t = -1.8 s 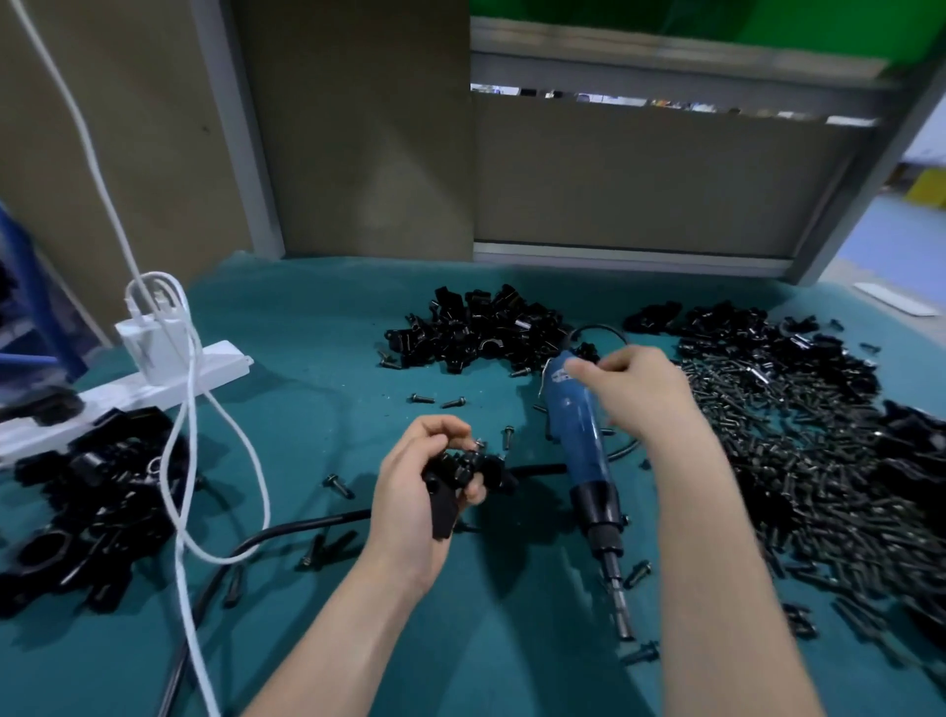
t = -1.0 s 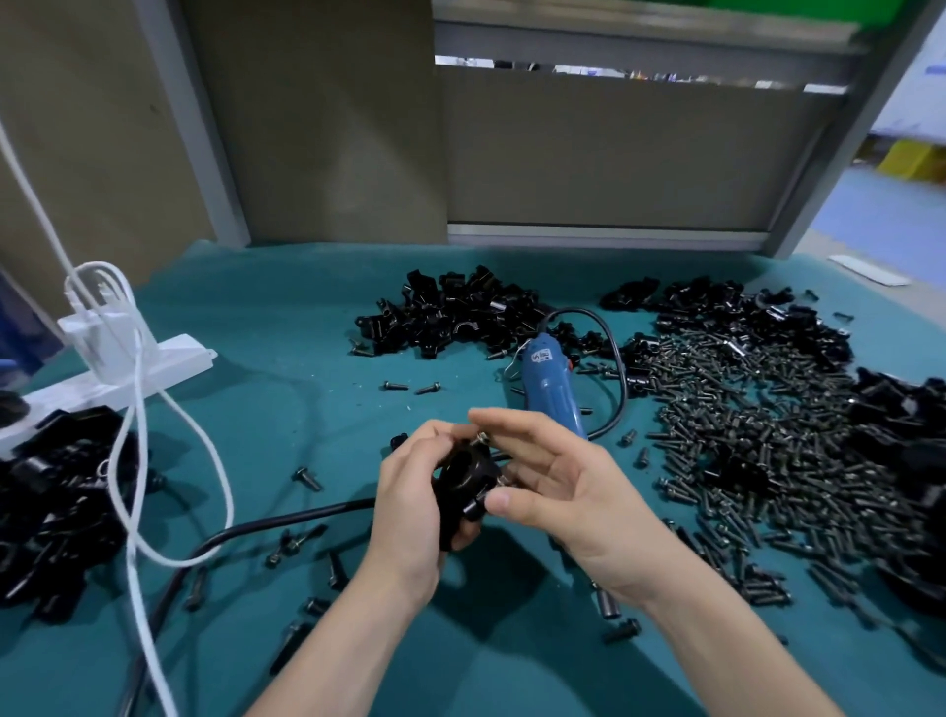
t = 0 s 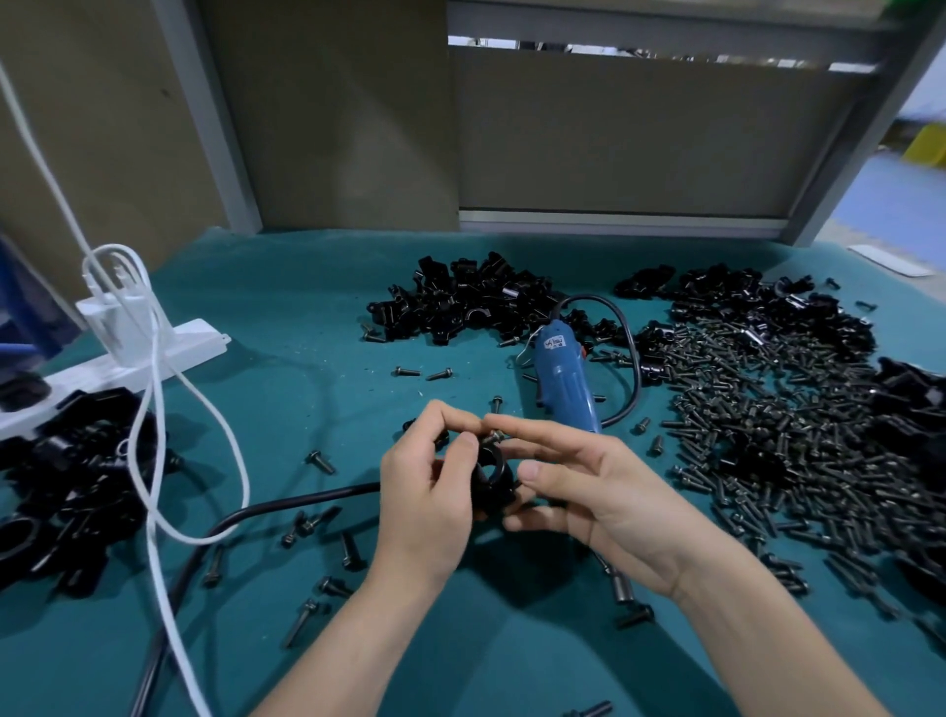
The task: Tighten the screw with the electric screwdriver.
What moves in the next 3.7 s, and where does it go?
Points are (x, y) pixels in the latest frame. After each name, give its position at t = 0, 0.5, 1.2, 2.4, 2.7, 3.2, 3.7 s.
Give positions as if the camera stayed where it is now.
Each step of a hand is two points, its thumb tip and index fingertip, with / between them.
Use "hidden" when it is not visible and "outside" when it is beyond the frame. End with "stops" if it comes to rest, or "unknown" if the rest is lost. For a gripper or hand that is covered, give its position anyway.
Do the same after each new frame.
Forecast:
blue electric screwdriver: (571, 407) (571, 407) (571, 407) (571, 407) (571, 407) (571, 407) (579, 425)
black clamp assembly with screws: (489, 476) (495, 449) (507, 447) (520, 483) (520, 495) (515, 481) (513, 482)
left hand: (467, 432)/(484, 444) (505, 436)/(502, 403) (557, 453)/(558, 429) (573, 496)/(553, 466) (571, 513)/(537, 496) (574, 499)/(539, 453) (580, 491)/(528, 471)
right hand: (518, 473)/(483, 424) (523, 467)/(503, 404) (540, 456)/(516, 404) (544, 463)/(539, 463) (532, 473)/(553, 488) (520, 451)/(556, 475) (554, 438)/(600, 426)

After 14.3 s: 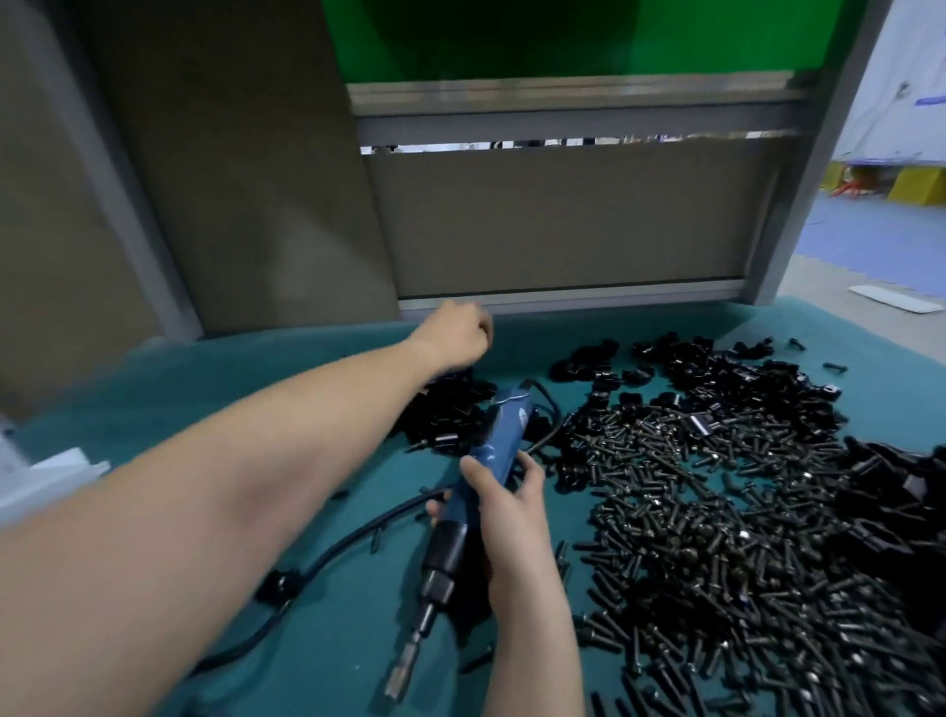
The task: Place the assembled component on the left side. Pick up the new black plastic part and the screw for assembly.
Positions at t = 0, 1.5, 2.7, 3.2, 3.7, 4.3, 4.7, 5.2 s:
black plastic clamp bracket: hidden (312, 702) outside (326, 664) (364, 675) (371, 677) stops
black plastic half clamp: hidden (309, 641) outside (312, 645) (348, 661) (354, 661) stops
left hand: (472, 334)/(485, 349) (295, 660)/(339, 579) outside/(346, 590) outside/(317, 646) outside/(342, 659) outside/(345, 668) outside/(351, 656) outside/(324, 698)
right hand: (461, 457)/(499, 441) (284, 699)/(325, 659) outside/(305, 691) (323, 716)/(336, 639) (375, 710)/(369, 663) (386, 708)/(377, 659) (391, 707)/(386, 651) (394, 707)/(385, 655)

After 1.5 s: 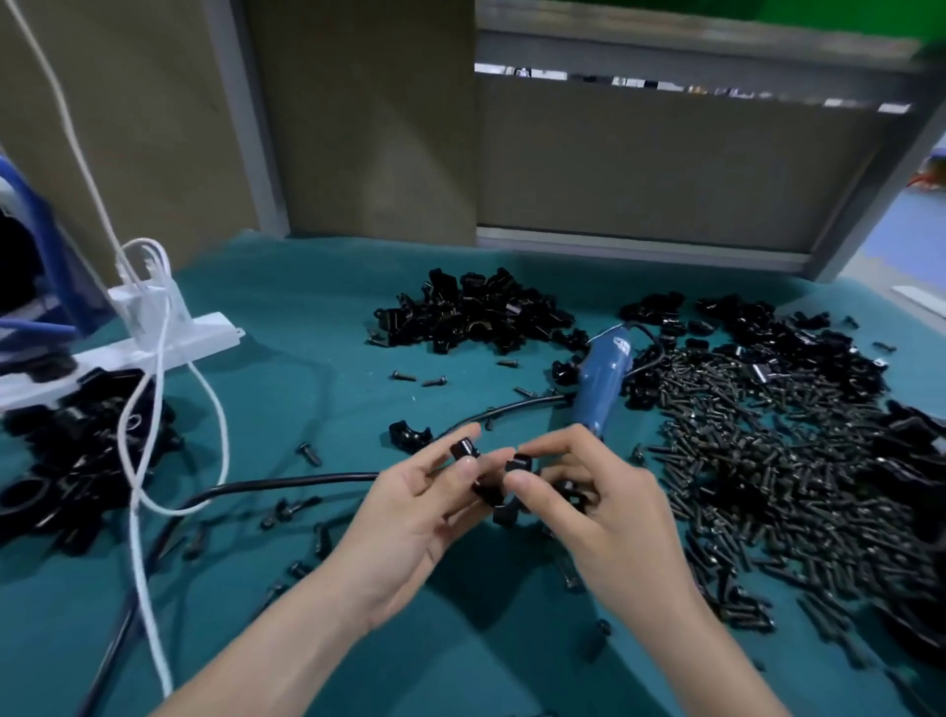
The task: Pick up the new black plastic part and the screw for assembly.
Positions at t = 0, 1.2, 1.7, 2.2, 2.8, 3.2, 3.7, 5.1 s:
black plastic half clamp: (470, 466) (506, 499) (501, 456) (502, 481) (505, 483) (507, 483) (509, 482) (499, 485)
left hand: (472, 471)/(483, 431) (513, 492)/(537, 419) (499, 500)/(503, 458) (499, 522)/(500, 479) (495, 525)/(504, 484) (494, 515)/(502, 480) (495, 517)/(495, 497) (504, 519)/(504, 486)
right hand: (501, 478)/(516, 464) (496, 528)/(498, 483) (519, 496)/(514, 457) (515, 519)/(517, 486) (520, 521)/(519, 486) (521, 522)/(522, 484) (525, 521)/(523, 486) (540, 402)/(538, 390)

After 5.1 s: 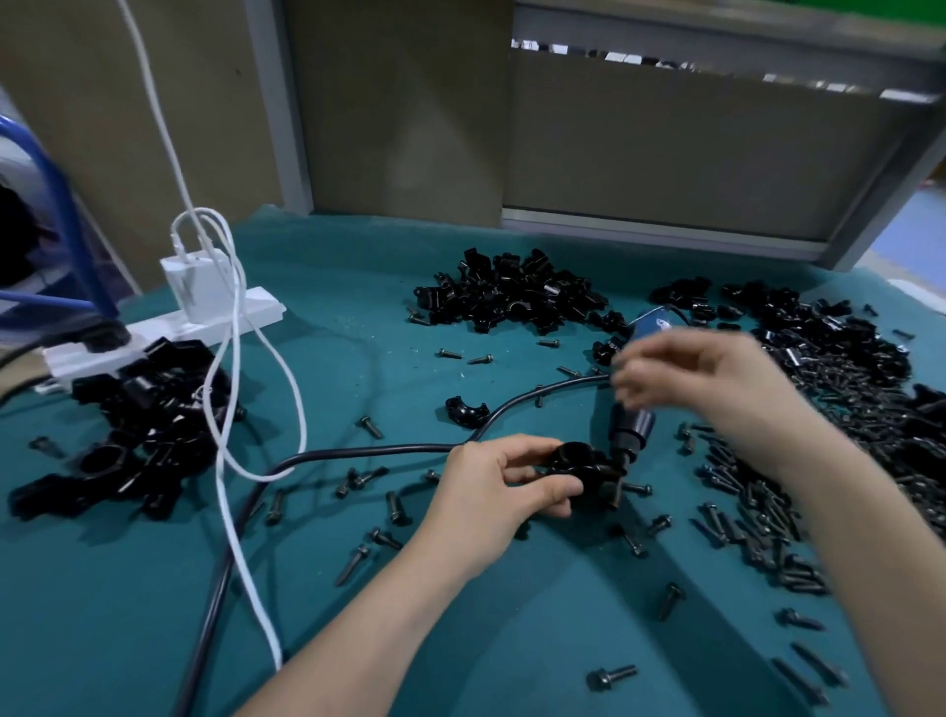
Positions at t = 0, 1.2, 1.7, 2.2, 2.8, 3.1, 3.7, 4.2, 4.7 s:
black plastic clamp bracket: (587, 472) (527, 473) (573, 469) (583, 473) (604, 462) (592, 464) (585, 462) stops
dark metal screw: hidden hidden hidden hidden hidden hidden (726, 413) (592, 443) (595, 443)
left hand: (577, 490)/(583, 457) (547, 491)/(580, 518) (582, 483)/(584, 455) (575, 484)/(583, 462) (577, 472)/(575, 436) (566, 472)/(573, 449) (566, 473)/(563, 441) (572, 476)/(575, 449) (570, 477)/(572, 447)
right hand: (620, 376)/(613, 366) (569, 462)/(531, 453) (570, 444)/(570, 450) (533, 449)/(576, 447) outside/(945, 502) (929, 510)/(922, 505) (715, 439)/(710, 409) (589, 436)/(589, 430) (616, 404)/(621, 401)

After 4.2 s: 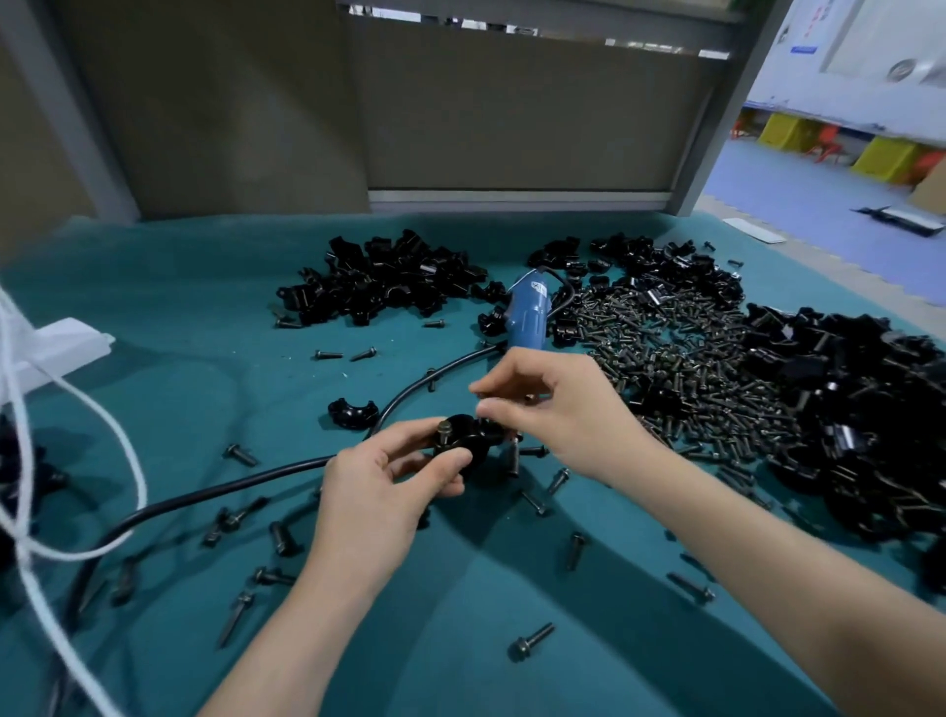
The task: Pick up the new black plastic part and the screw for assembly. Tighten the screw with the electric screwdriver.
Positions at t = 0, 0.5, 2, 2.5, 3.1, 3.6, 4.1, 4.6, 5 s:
blue electric screwdriver: (526, 334) (526, 334) (555, 180) (561, 164) (541, 194) (511, 253) (560, 266) (569, 273) (529, 353)
black plastic clamp bracket: (470, 438) (470, 437) (409, 431) (415, 431) (381, 508) (496, 599) (496, 599) (409, 504) (362, 398)
black plastic half clamp: (458, 427) (459, 428) (395, 433) (400, 434) (420, 554) (439, 673) (439, 673) hidden hidden
dark metal screw: (480, 417) (482, 416) (420, 425) (423, 426) hidden hidden hidden hidden hidden
left hand: (465, 456)/(462, 428) (465, 456)/(459, 426) (434, 443)/(411, 410) (436, 446)/(417, 411) (370, 443)/(408, 452) (375, 427)/(404, 419) (518, 548)/(495, 435) (421, 510)/(433, 480) (356, 384)/(399, 372)
right hand: (477, 411)/(475, 405) (496, 374)/(502, 369) (537, 89)/(534, 94) (527, 89)/(522, 90) (514, 119)/(508, 120) (485, 197)/(485, 208) (543, 183)/(537, 196) (537, 190)/(536, 206) (474, 255)/(468, 281)

